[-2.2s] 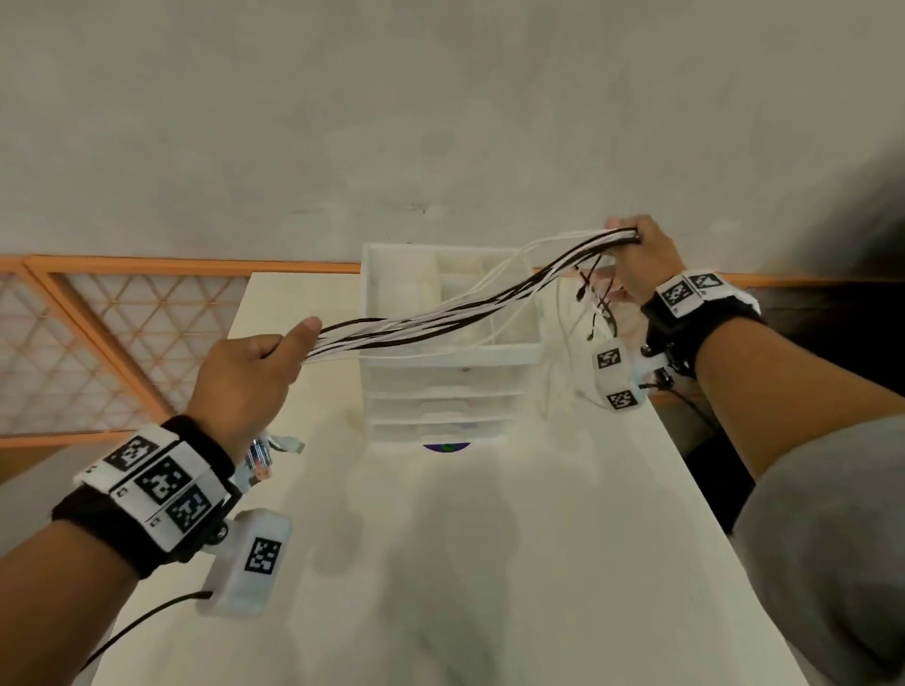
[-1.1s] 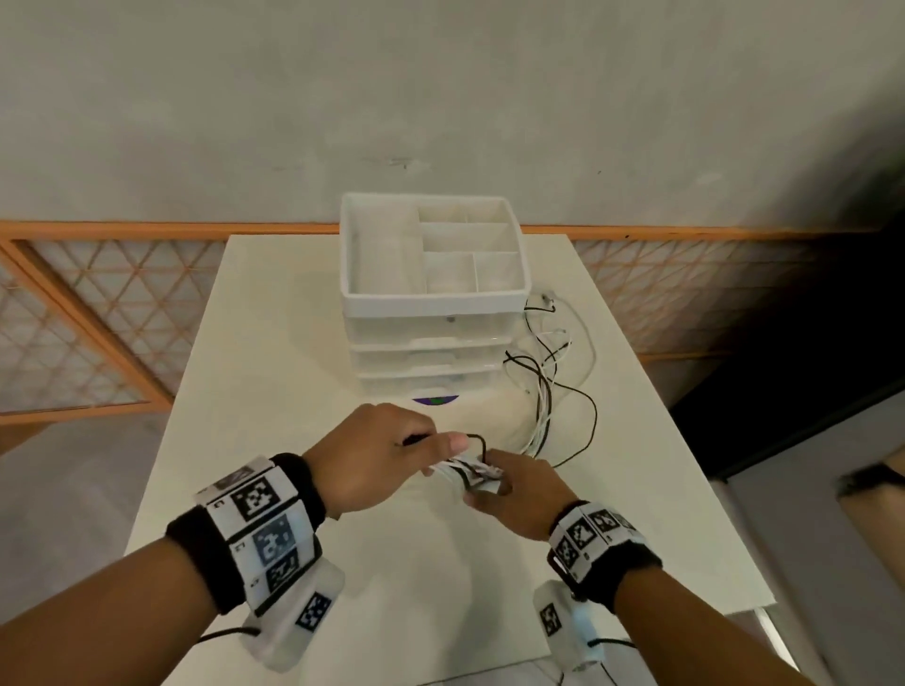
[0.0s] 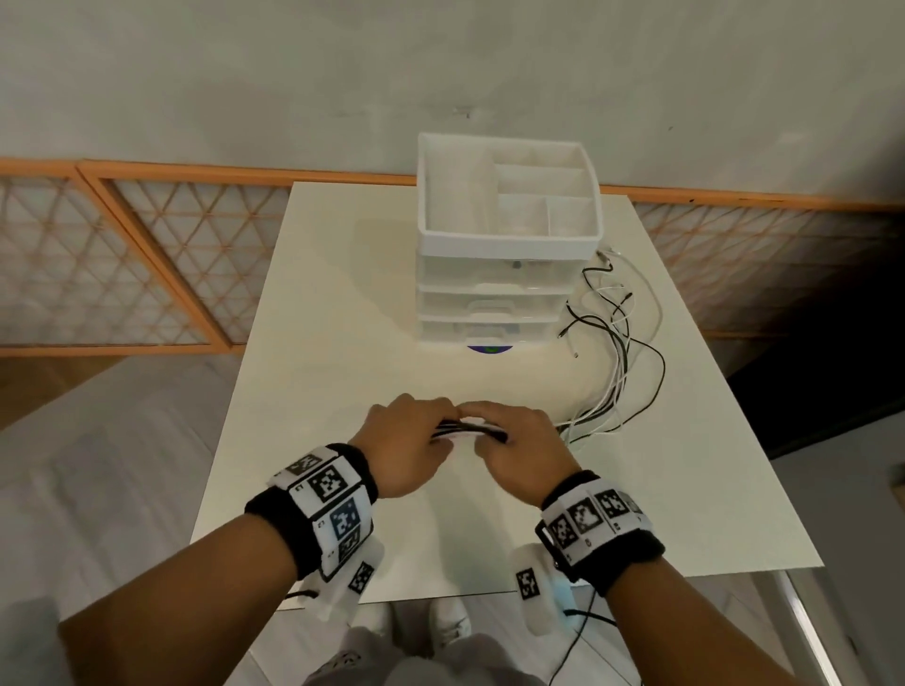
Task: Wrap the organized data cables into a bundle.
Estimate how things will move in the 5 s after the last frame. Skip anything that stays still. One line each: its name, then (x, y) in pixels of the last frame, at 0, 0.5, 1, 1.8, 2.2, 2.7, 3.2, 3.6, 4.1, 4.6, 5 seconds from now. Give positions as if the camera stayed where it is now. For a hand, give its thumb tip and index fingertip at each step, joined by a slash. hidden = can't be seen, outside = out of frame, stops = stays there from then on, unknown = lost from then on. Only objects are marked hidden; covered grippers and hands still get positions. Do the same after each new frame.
bunch of black and white data cables: (587, 410) (586, 410) (579, 413) (580, 410) (572, 413) (550, 400) (559, 390) (563, 392) (567, 390) (566, 398) (586, 392)
left hand: (451, 435)/(458, 432) (479, 451)/(487, 403) (413, 409)/(425, 408) (451, 344)/(479, 416) (470, 411)/(464, 424) (445, 408)/(443, 422) (437, 406)/(444, 421) (416, 406)/(441, 418) (428, 375)/(449, 400) (442, 404)/(437, 421) (516, 376)/(506, 388)
right hand: (484, 440)/(450, 413) (471, 422)/(458, 391) (498, 436)/(481, 406) (472, 436)/(455, 390) (448, 454)/(466, 418) (525, 418)/(532, 409) (431, 447)/(420, 394) (436, 443)/(421, 418) (441, 443)/(413, 413) (443, 446)/(471, 453) (464, 436)/(459, 439)

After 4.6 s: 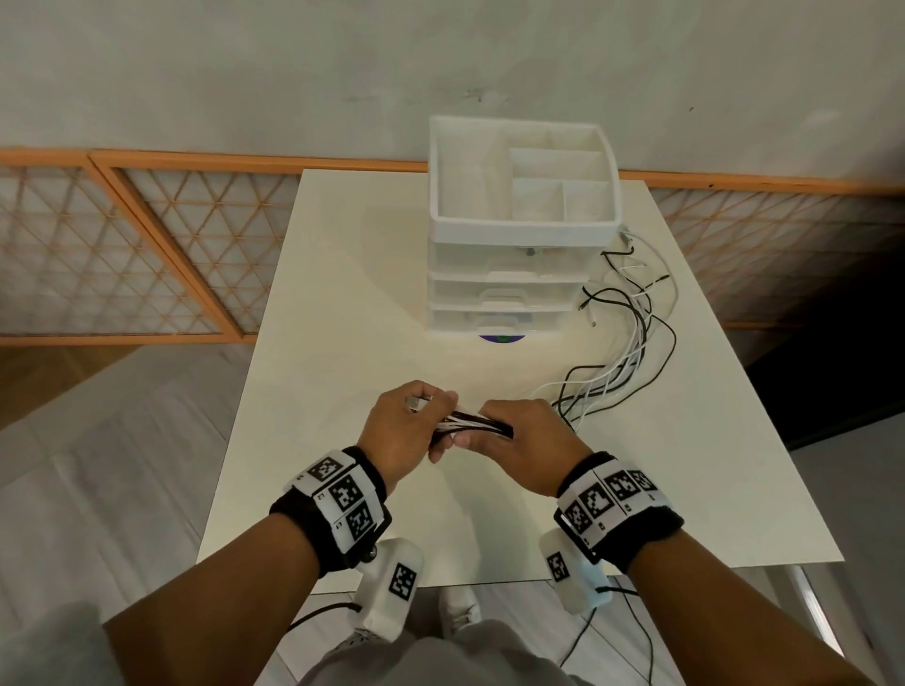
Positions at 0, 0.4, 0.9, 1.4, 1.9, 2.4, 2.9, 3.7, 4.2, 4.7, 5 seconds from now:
bunch of black and white data cables: (583, 388) (604, 382) (613, 374) (527, 340) (448, 320) (468, 347) (478, 356) (476, 359) (472, 348) (457, 316) (444, 316)
left hand: (455, 393)/(450, 411) (532, 365)/(521, 377) (493, 370)/(460, 427) (443, 289)/(451, 338) (500, 293)/(492, 324) (503, 347)/(492, 356) (485, 368)/(481, 377) (510, 360)/(469, 385) (483, 372)/(464, 407) (484, 291)/(467, 358) (516, 306)/(496, 346)
right hand: (456, 435)/(484, 443) (478, 426)/(472, 429) (486, 390)/(486, 417) (549, 360)/(537, 374) (471, 372)/(448, 345) (492, 326)/(452, 262) (507, 333)/(454, 334) (518, 384)/(552, 402) (513, 356)/(554, 371) (521, 307)/(506, 321) (474, 368)/(450, 339)

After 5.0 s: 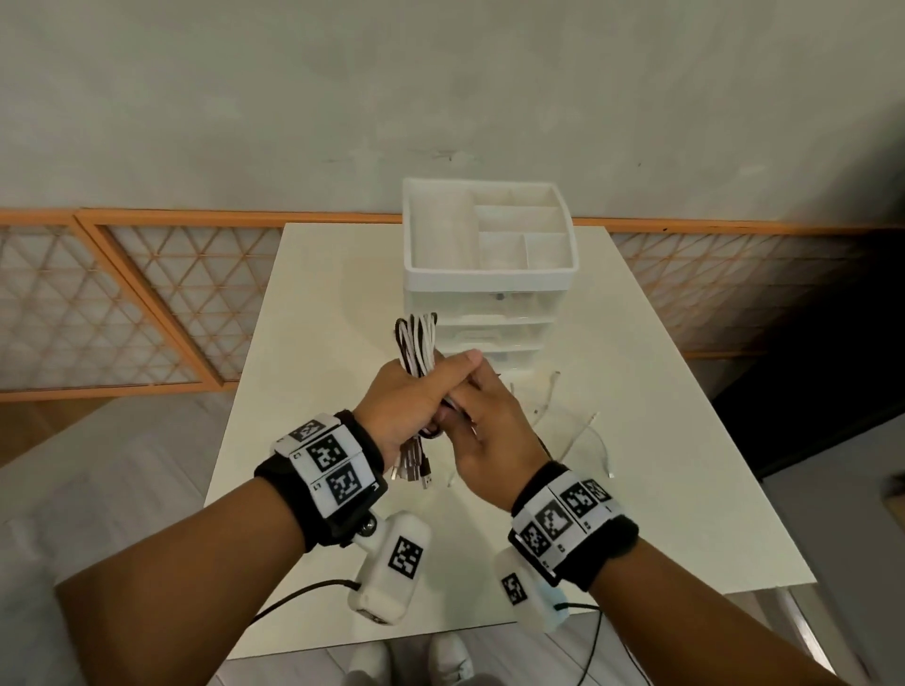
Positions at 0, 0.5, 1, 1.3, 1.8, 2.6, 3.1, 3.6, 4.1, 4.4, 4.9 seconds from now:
bunch of black and white data cables: (417, 361) (406, 327) (391, 337) (373, 319) (437, 316) (480, 385) (438, 356) (418, 324) (429, 333) (419, 325) (408, 329)
left hand: (482, 349)/(466, 387) (436, 312)/(437, 340) (429, 326)/(432, 333) (407, 322)/(412, 314) (477, 312)/(476, 329) (480, 415)/(467, 411) (467, 353)/(454, 369) (451, 320)/(428, 315) (464, 341)/(453, 333) (454, 331)/(444, 335) (445, 333)/(437, 337)
right hand: (447, 408)/(424, 382) (457, 425)/(468, 426) (439, 424)/(427, 421) (481, 420)/(506, 434) (423, 434)/(440, 440) (484, 379)/(499, 390) (491, 356)/(475, 368) (434, 407)/(449, 324) (414, 416)/(436, 357) (430, 425)/(440, 399) (451, 413)/(466, 314)

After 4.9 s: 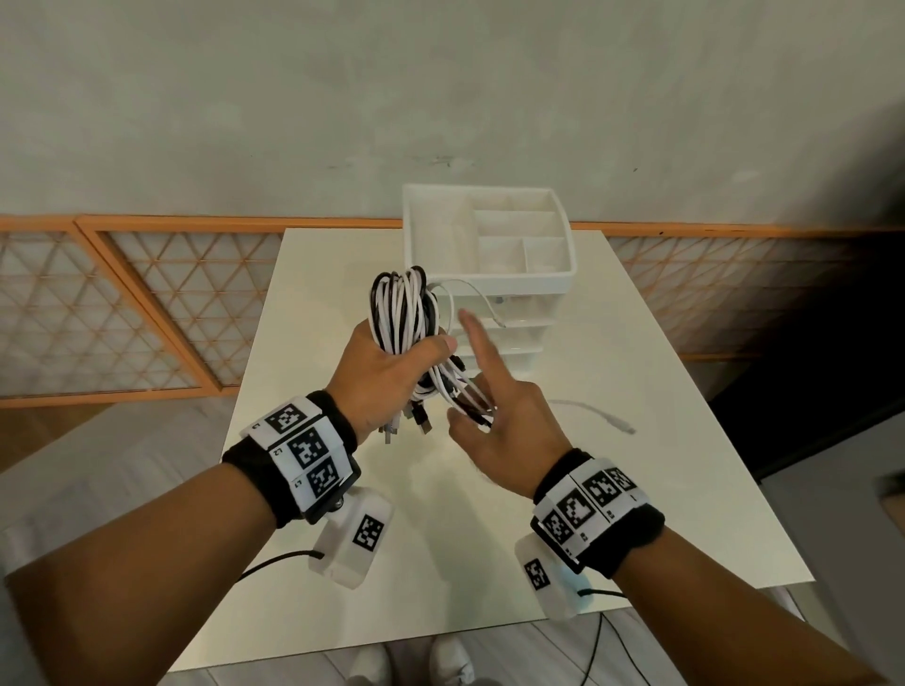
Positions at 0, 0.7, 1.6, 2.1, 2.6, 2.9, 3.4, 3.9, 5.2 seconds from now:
bunch of black and white data cables: (410, 332) (416, 333) (452, 366) (476, 373) (424, 342) (458, 364) (439, 353) (446, 358) (450, 352)
left hand: (446, 336)/(438, 341) (480, 340)/(447, 350) (486, 400)/(483, 384) (482, 420)/(485, 397) (441, 371)/(437, 367) (477, 394)/(467, 386) (467, 375)/(456, 371) (472, 389)/(481, 385) (489, 384)/(487, 368)
right hand: (452, 415)/(467, 317) (437, 386)/(428, 373) (464, 425)/(480, 431) (483, 386)/(487, 384) (498, 361)/(473, 376) (513, 341)/(500, 365) (481, 374)/(472, 386) (474, 351)/(462, 371) (478, 355)/(473, 361)

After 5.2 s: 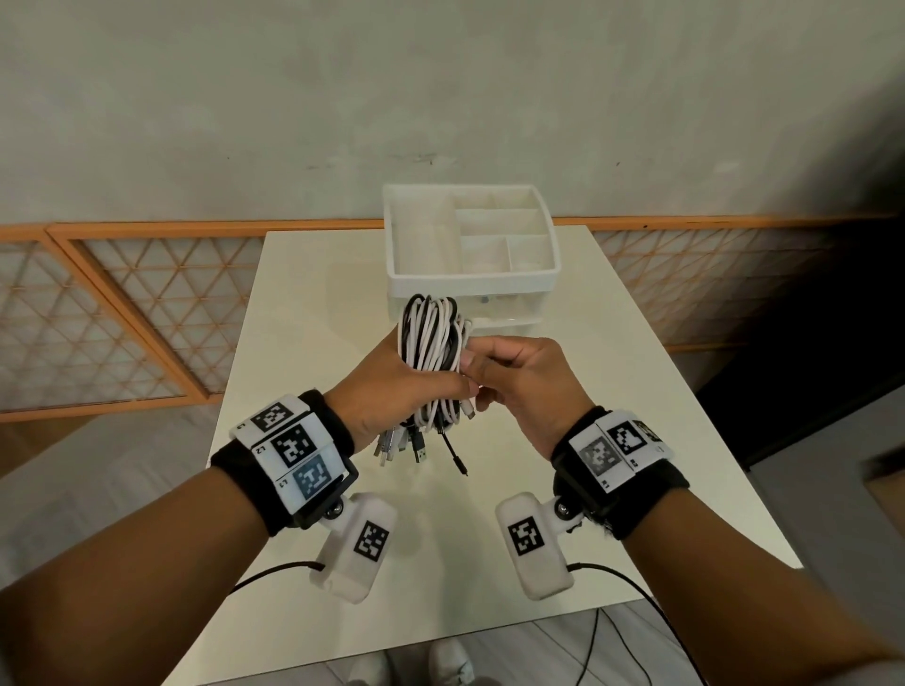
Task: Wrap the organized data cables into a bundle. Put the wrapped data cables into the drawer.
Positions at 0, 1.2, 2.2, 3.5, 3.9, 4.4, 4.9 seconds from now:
bunch of black and white data cables: (433, 356) (390, 344) (508, 345) (472, 313) (453, 354) (466, 363) (487, 365)
translucent plastic drawer: (481, 332) (481, 332) (481, 332) (441, 361) (469, 366) stops
left hand: (474, 388)/(471, 371) (417, 382)/(430, 361) (533, 356)/(521, 355) (451, 405)/(446, 387) (437, 371)/(437, 338) (467, 366)/(456, 337) (467, 368)/(453, 340)
right hand: (462, 358)/(456, 364) (362, 426)/(398, 297) (490, 383)/(504, 318) (465, 350)/(463, 281) (464, 392)/(438, 330) (456, 396)/(450, 351) (491, 412)/(485, 375)

